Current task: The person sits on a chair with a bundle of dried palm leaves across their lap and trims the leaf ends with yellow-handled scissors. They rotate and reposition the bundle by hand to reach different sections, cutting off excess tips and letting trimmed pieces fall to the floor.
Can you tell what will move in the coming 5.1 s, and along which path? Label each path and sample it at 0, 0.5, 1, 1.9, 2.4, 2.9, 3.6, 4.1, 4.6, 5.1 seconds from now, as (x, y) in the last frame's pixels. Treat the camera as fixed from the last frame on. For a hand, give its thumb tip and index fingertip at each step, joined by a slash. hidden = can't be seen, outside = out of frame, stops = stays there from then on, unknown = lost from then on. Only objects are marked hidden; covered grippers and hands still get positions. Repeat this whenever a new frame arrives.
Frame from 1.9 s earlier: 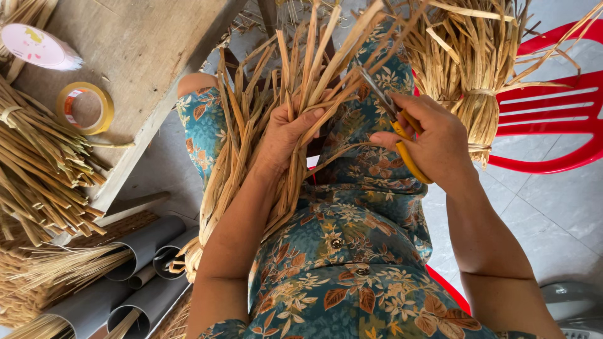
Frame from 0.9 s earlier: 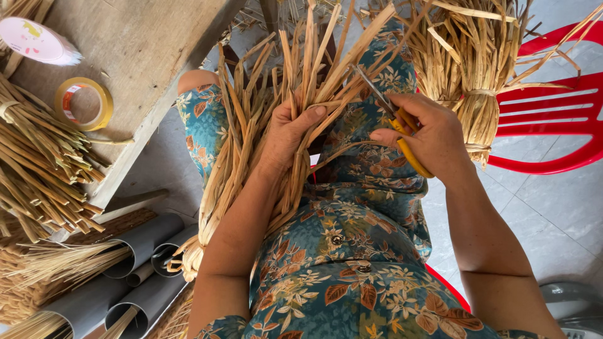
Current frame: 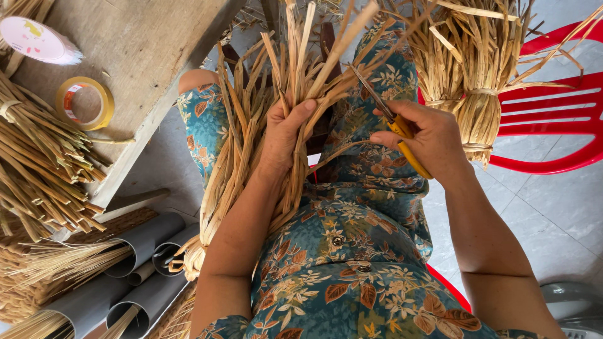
yellow-handled scissors: (394, 123) (391, 127) (407, 118) (387, 134) (385, 139) (383, 142) (398, 137) (381, 140) (396, 126) (398, 123)
left hand: (310, 103)/(312, 99) (317, 108)/(319, 95) (307, 103)/(311, 97) (309, 103)/(316, 105) (314, 106)/(319, 107) (312, 105)/(319, 107) (303, 102)/(313, 103) (304, 102)/(314, 104) (294, 101)/(308, 106) (272, 103)/(288, 109)
right hand: (372, 144)/(381, 108) (367, 150)/(383, 108) (386, 138)/(391, 111) (368, 148)/(373, 119) (365, 157)/(373, 133) (361, 161)/(367, 135) (375, 153)/(380, 128) (358, 159)/(365, 131) (377, 137)/(378, 115) (379, 141)/(382, 110)

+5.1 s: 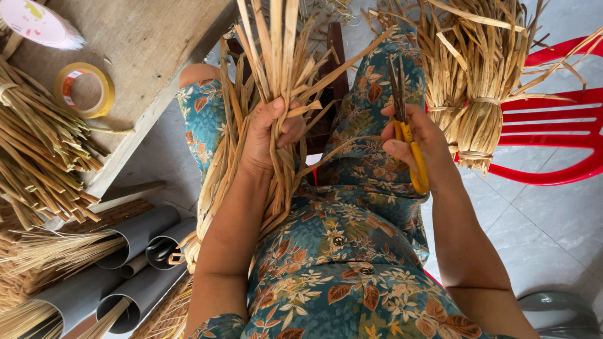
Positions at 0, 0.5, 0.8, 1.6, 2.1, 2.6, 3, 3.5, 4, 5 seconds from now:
yellow-handled scissors: (402, 127) (387, 122) (421, 108) (455, 87) (460, 98) (451, 69) (434, 51) (479, 77) (468, 80) (461, 91)
left hand: (278, 101)/(293, 107) (286, 105)/(300, 112) (302, 105)/(313, 109) (326, 123)/(329, 120) (324, 123)/(327, 120) (329, 138)/(327, 137) (337, 152)/(342, 147) (326, 129)/(333, 125) (328, 133)/(334, 131) (370, 81)/(352, 18)
right hand: (382, 144)/(387, 113) (375, 138)/(371, 115) (410, 115)/(402, 103) (434, 101)/(435, 82) (431, 120)/(438, 90) (437, 83)/(428, 67) (429, 74)/(407, 52) (437, 90)/(462, 58) (429, 102)/(454, 53) (420, 101)/(471, 57)

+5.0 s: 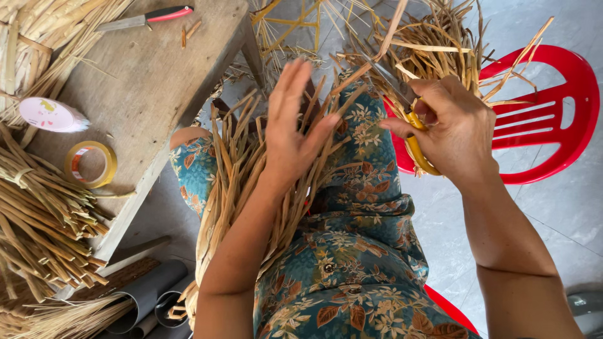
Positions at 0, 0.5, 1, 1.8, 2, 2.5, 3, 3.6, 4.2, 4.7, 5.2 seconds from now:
yellow-handled scissors: (412, 114) (441, 115) (455, 103) (450, 109) (455, 109) (448, 115) (443, 107) (362, 157) (398, 132) (359, 157) (330, 177)
bundle of dried palm leaves: (251, 190) (257, 188) (254, 187) (256, 181) (254, 180) (257, 183) (258, 183) (259, 194) (229, 157) (203, 152) (209, 155)
left hand: (333, 118)/(305, 72) (365, 99)/(376, 89) (366, 108)/(375, 101) (373, 112)/(381, 110) (363, 101)/(373, 100) (354, 102)/(365, 103) (354, 103)/(364, 105) (316, 165)/(301, 132) (231, 178)/(219, 142) (184, 162)/(173, 131) (186, 164)/(180, 125)
right hand: (381, 127)/(412, 86) (410, 134)/(421, 99) (433, 115)/(436, 99) (439, 117)/(436, 111) (447, 118)/(438, 116) (437, 134)/(427, 105) (431, 110)/(427, 106) (352, 169)/(358, 137) (386, 141)/(387, 123) (352, 174)/(352, 137) (322, 199)/(325, 157)

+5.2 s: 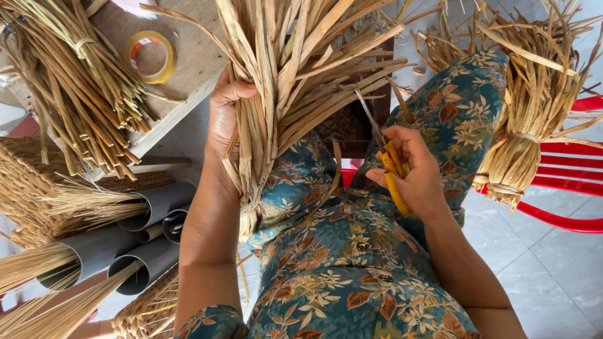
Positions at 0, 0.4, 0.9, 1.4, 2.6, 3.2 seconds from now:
yellow-handled scissors: (386, 154) (404, 136) (435, 132) (422, 120) (464, 100) (401, 117)
bundle of dried palm leaves: (270, 89) (281, 90) (288, 84) (295, 86) (302, 91) (308, 88)
left hand: (252, 89)/(256, 46) (261, 89)/(267, 46) (269, 96)/(275, 55) (276, 99)/(282, 62) (284, 111)/(289, 77) (300, 114)/(299, 71)
right hand: (369, 174)/(389, 133) (381, 152)/(407, 113) (404, 142)/(438, 103) (394, 135)/(425, 89) (436, 111)/(452, 75) (375, 136)/(387, 91)

